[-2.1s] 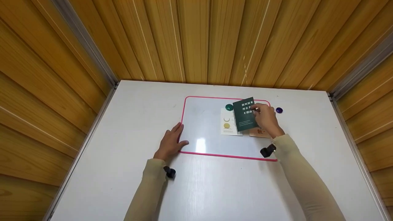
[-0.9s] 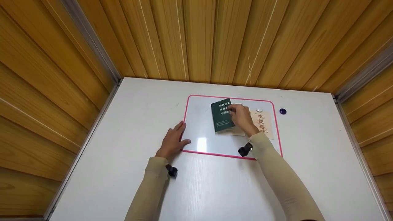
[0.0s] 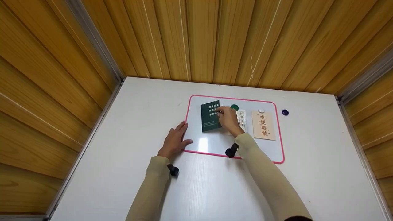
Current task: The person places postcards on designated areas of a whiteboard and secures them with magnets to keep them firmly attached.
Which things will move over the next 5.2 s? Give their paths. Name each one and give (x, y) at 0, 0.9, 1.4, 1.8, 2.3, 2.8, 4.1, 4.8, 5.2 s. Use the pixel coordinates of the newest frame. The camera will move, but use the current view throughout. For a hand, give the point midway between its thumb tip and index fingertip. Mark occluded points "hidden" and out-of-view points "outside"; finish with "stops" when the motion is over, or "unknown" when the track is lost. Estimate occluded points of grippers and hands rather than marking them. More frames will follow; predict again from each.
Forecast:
right hand: (221, 113) (216, 114) (216, 116) (215, 116) (214, 118) (212, 119) stops

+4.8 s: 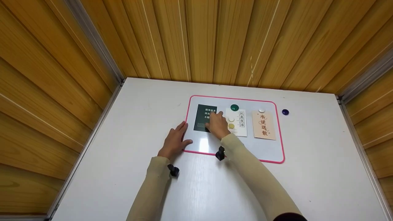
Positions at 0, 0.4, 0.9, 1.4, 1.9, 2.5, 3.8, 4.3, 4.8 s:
right hand: (211, 122) (212, 121) (213, 119) (213, 117) (216, 116) (224, 114) (258, 105) (270, 105) (280, 108)

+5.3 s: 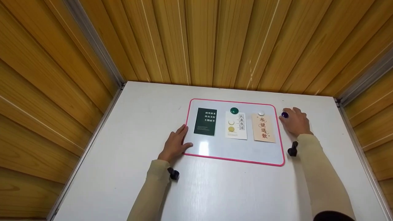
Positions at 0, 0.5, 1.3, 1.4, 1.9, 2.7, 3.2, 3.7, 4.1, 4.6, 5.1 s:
round purple magnet: (285, 115) (285, 115) (285, 114) (285, 114) (285, 114) (285, 112) (281, 108) (275, 106) (269, 104) (265, 103) (259, 103)
right hand: (285, 115) (288, 117) (288, 117) (288, 117) (288, 117) (287, 115) (283, 112) (278, 109) (272, 108) (268, 107) (262, 106)

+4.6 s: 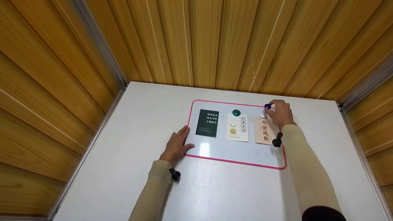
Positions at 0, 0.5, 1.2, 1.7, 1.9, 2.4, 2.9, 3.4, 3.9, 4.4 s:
round purple magnet: (268, 106) (262, 105) (252, 104) (246, 104) (244, 103) (238, 103) (233, 103) (224, 105) (218, 105) (214, 106)
right hand: (271, 109) (264, 108) (255, 107) (249, 107) (246, 107) (241, 107) (235, 107) (227, 107) (221, 108) (216, 108)

